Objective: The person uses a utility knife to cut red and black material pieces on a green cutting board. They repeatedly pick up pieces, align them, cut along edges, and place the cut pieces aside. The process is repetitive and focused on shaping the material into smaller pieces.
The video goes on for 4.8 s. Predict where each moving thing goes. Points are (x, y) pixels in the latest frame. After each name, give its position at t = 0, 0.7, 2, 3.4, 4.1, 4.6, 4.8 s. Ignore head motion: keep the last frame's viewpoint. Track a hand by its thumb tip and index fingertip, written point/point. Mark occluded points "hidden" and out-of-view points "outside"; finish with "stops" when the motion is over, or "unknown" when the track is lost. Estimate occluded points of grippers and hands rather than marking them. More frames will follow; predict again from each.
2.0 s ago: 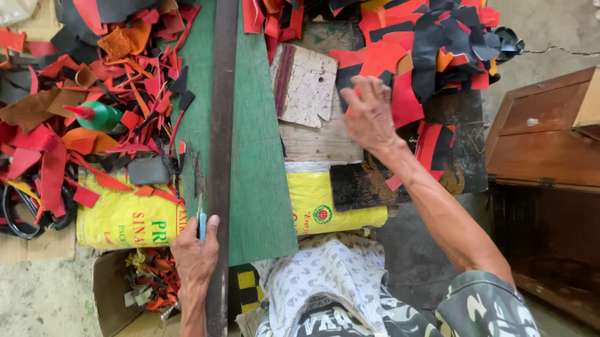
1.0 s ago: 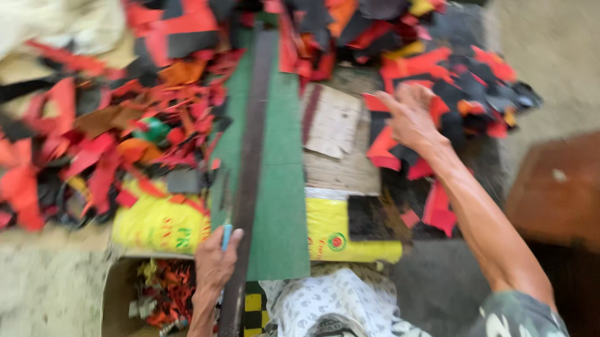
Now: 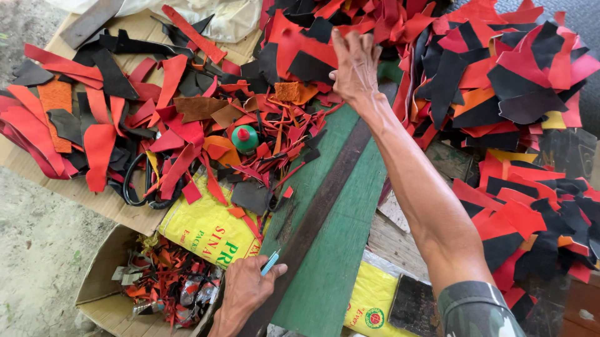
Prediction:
light blue utility knife: (270, 263) (269, 256) (265, 251) (257, 253) stops
long dark metal straightedge: (314, 211) (315, 219) (308, 223) (313, 218) stops
red L-shaped leather piece with black side panel: (305, 51) (366, 182) hidden (432, 208) (439, 212) (429, 205) (431, 206)
right hand: (334, 73)/(336, 37) (372, 201)/(377, 183) (357, 183)/(360, 178) (418, 211)/(432, 201) (417, 204)/(440, 194) (408, 200)/(431, 193) (414, 197)/(427, 196)

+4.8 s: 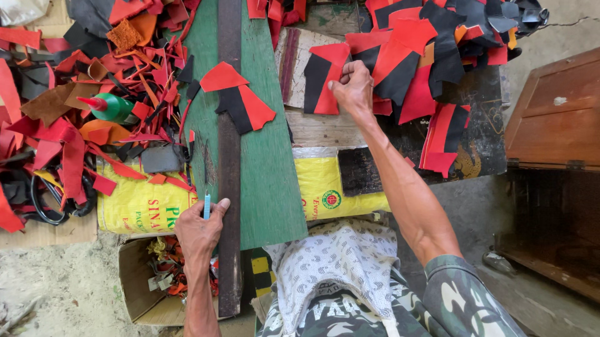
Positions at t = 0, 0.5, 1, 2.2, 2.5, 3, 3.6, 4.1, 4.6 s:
red L-shaped leather piece with black side panel: (324, 79) (323, 80) (324, 81) (316, 90) (316, 90) (316, 90) (325, 80) stops
red and black leather piece with fan-shaped top: (236, 96) (236, 96) (236, 96) (235, 91) (243, 95) (317, 44) hidden hidden hidden
right hand: (331, 81)/(344, 73) (336, 75)/(342, 70) (338, 75)/(346, 68) (248, 118)/(249, 71) (255, 101)/(253, 74) (333, 39)/(330, 30) (329, 86)/(345, 68) (331, 123)/(331, 90) (331, 117)/(331, 92)

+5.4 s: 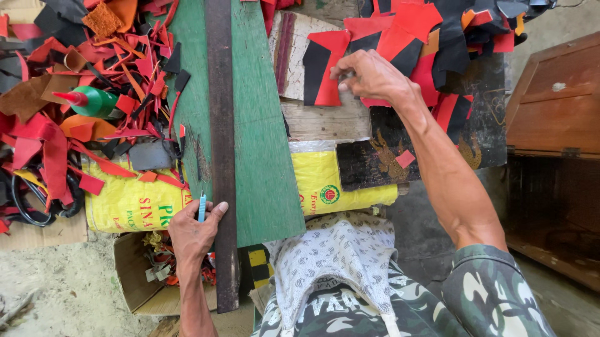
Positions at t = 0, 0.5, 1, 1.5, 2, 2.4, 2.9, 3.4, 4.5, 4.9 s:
light blue utility knife: (202, 207) (201, 205) (201, 206) (200, 205) (201, 205) (201, 204) (209, 202) (199, 206) (242, 206) (245, 208)
long dark metal straightedge: (222, 148) (222, 148) (222, 148) (222, 148) (222, 148) (222, 148) (221, 149) (220, 165) (244, 152) (245, 152)
red L-shaped leather piece with black side panel: (323, 67) (323, 67) (322, 68) (322, 68) (322, 68) (322, 67) (325, 64) (284, 83) (254, 82) (258, 81)
left hand: (224, 205)/(212, 210) (223, 204)/(211, 209) (223, 204)/(210, 209) (223, 204)/(209, 208) (223, 203)/(210, 208) (224, 203)/(210, 207) (226, 200)/(212, 215) (218, 202)/(219, 201) (251, 196)/(251, 199) (255, 198)/(255, 201)
right hand: (345, 86)/(335, 73) (333, 111)/(333, 87) (326, 109)/(332, 92) (322, 108)/(335, 100) (322, 103)/(329, 74) (316, 85)/(332, 76) (317, 77)/(345, 44) (294, 77)/(297, 64) (261, 81)/(260, 48) (261, 80)/(259, 50)

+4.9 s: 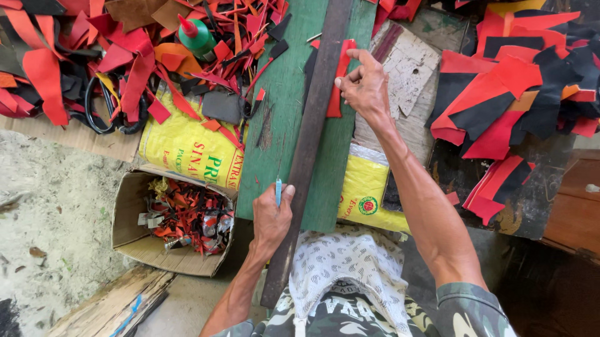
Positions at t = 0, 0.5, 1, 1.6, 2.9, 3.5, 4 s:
light blue utility knife: (278, 192) (280, 186) (279, 184) (286, 182) (283, 182) (284, 181) (258, 117)
red L-shaped leather piece with black side panel: (337, 79) (337, 78) (336, 79) (336, 79) (336, 79) (338, 71) (340, 61)
left hand: (292, 187)/(288, 189) (293, 180)/(289, 183) (294, 178)/(290, 186) (300, 182)/(291, 192) (296, 181)/(288, 190) (297, 183)/(286, 192) (263, 121)/(269, 123)
right hand: (339, 79)/(348, 51) (341, 81)/(340, 49) (341, 81)/(339, 45) (340, 85)/(326, 54) (340, 86)/(325, 53) (312, 116)/(327, 52) (314, 118)/(326, 53)

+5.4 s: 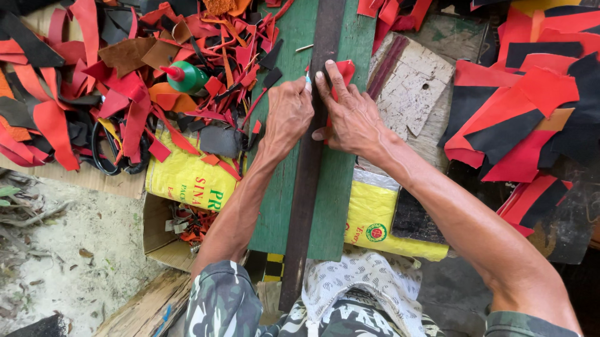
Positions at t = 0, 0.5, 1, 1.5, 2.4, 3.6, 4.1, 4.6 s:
light blue utility knife: (307, 82) (305, 99) (297, 169) (303, 84) (306, 88) (304, 84) (306, 86) (296, 163)
left hand: (308, 82)/(309, 87) (306, 101)/(304, 106) (297, 171)/(297, 165) (305, 84)/(307, 87) (306, 88)/(305, 96) (305, 83)/(309, 89) (306, 85)/(305, 94) (295, 161)/(297, 157)

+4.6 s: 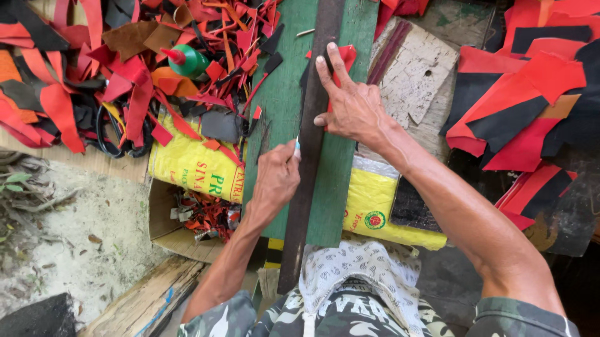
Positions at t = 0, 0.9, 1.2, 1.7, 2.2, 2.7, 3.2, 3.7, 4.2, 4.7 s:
light blue utility knife: (297, 147) (208, 54) (296, 186) (238, 176) (250, 176) (255, 171) (256, 175) (247, 176) (241, 175) (237, 176)
long dark metal straightedge: (312, 136) (311, 127) (311, 127) (263, 124) (281, 119) (288, 119) (291, 117) (280, 133) (274, 131) (271, 131)
red L-shaped leather piece with black side panel: (344, 64) (337, 85) (338, 83) (326, 80) (539, 82) (532, 90) stops
black leather piece with red wedge: hidden hidden hidden hidden hidden outside outside (351, 95) (379, 78) (424, 83)
left hand: (296, 145)/(299, 142) (220, 60)/(199, 36) (317, 196)/(291, 175) (252, 174)/(242, 183) (264, 169)/(255, 181) (270, 167)/(261, 182) (271, 168)/(262, 184) (265, 171)/(256, 186) (259, 170)/(253, 182) (257, 170)/(252, 180)
right hand: (319, 126)/(321, 56) (327, 107)/(348, 63) (348, 67)/(358, 33) (349, 54)/(356, 48) outside outside outside (390, 74)/(389, 59) (398, 76)/(400, 65) (445, 80)/(451, 64)

